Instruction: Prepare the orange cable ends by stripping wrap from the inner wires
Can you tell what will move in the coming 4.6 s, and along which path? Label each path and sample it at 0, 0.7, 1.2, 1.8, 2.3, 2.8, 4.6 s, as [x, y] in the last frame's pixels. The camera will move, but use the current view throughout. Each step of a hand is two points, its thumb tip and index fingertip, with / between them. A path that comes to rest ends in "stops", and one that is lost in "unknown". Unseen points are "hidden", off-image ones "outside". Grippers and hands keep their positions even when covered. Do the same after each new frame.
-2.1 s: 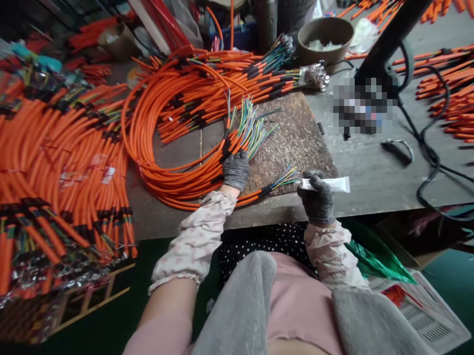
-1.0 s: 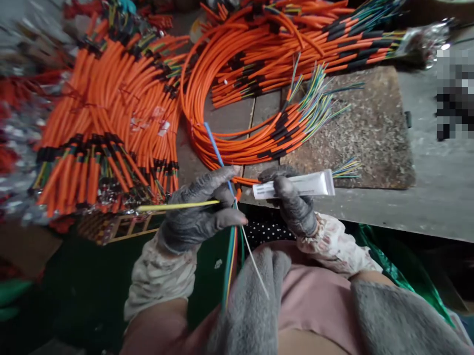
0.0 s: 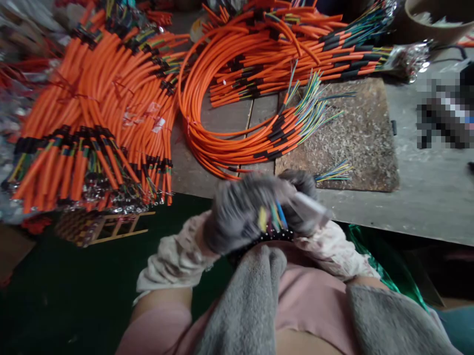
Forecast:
white glue tube: [307, 204] [333, 199] [340, 171] [362, 186] [297, 184] [311, 186] [332, 192]
orange cable with colored inner wires: [267, 192] [275, 186] [298, 172] hidden hidden hidden hidden
orange cable with colored inner wires: hidden hidden hidden [287, 149] [282, 166] [237, 186] [277, 187]
left hand: [279, 205]/[292, 203] [241, 186]/[243, 174] [290, 174]/[293, 168] [299, 154]/[295, 151] [280, 162]/[278, 162] [245, 196]/[252, 168] [261, 186]/[263, 181]
right hand: [271, 185]/[271, 182] [304, 199]/[303, 190] [328, 167]/[318, 168] [336, 177]/[326, 176] [287, 175]/[287, 169] [278, 177]/[272, 174] [302, 191]/[302, 188]

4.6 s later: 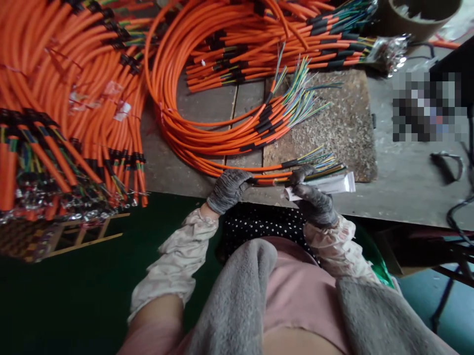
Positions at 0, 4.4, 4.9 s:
white glue tube: [323, 186] [371, 177] [333, 175]
orange cable with colored inner wires: hidden [266, 132] [284, 164]
left hand: [249, 181]/[251, 176] [278, 147]/[279, 137] [304, 155]/[290, 167]
right hand: [293, 187]/[293, 183] [342, 172]/[336, 166] [308, 163]/[301, 165]

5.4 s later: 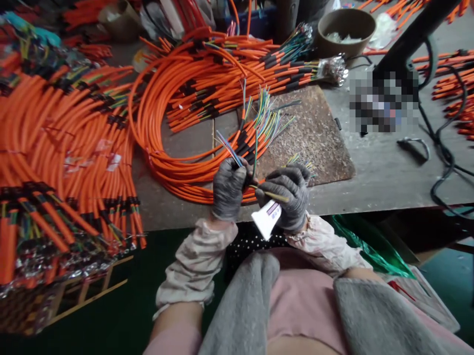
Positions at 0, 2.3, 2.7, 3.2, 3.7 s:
white glue tube: [268, 216] [304, 198] [321, 170] [334, 188] [277, 177]
orange cable with colored inner wires: [249, 178] [247, 200] [268, 172] hidden hidden
orange cable with colored inner wires: hidden hidden hidden [253, 150] [262, 178]
left hand: [247, 167]/[249, 172] [213, 194]/[216, 190] [272, 178]/[267, 161] [266, 153]/[265, 150] [268, 174]/[270, 176]
right hand: [254, 189]/[258, 189] [274, 202]/[277, 195] [298, 172]/[297, 170] [311, 179]/[306, 183] [266, 179]/[267, 172]

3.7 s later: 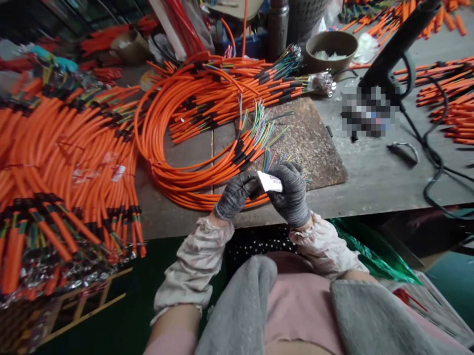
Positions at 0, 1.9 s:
white glue tube: [270, 182] [273, 225]
orange cable with colored inner wires: [256, 183] [233, 206]
left hand: [261, 179]/[265, 182] [237, 235]/[252, 229]
right hand: [259, 185]/[261, 178] [240, 212]/[248, 214]

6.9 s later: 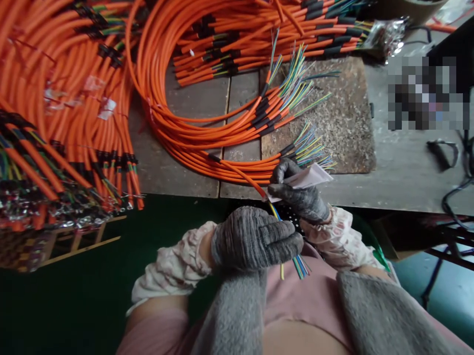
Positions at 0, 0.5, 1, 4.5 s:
white glue tube: [302, 180] [340, 200] [360, 153] [314, 188]
orange cable with colored inner wires: [256, 186] [258, 174] [286, 144] hidden
left hand: [287, 245]/[296, 244] [212, 163]/[215, 155] [290, 150]/[286, 142] [287, 217]/[308, 212]
right hand: [266, 185]/[280, 181] [297, 200]/[299, 186] [330, 154]/[326, 154] [285, 161]/[294, 164]

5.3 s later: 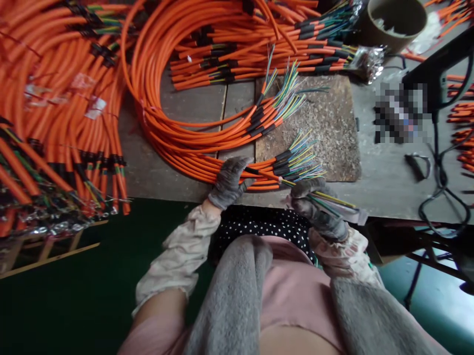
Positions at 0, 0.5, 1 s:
white glue tube: [332, 208] [356, 174] [352, 178]
orange cable with colored inner wires: [267, 178] [268, 162] hidden
left hand: [255, 179]/[256, 167] [264, 162]/[266, 157] [268, 142]/[268, 137]
right hand: [297, 204]/[298, 192] [329, 167]/[320, 165] [328, 171]/[321, 163]

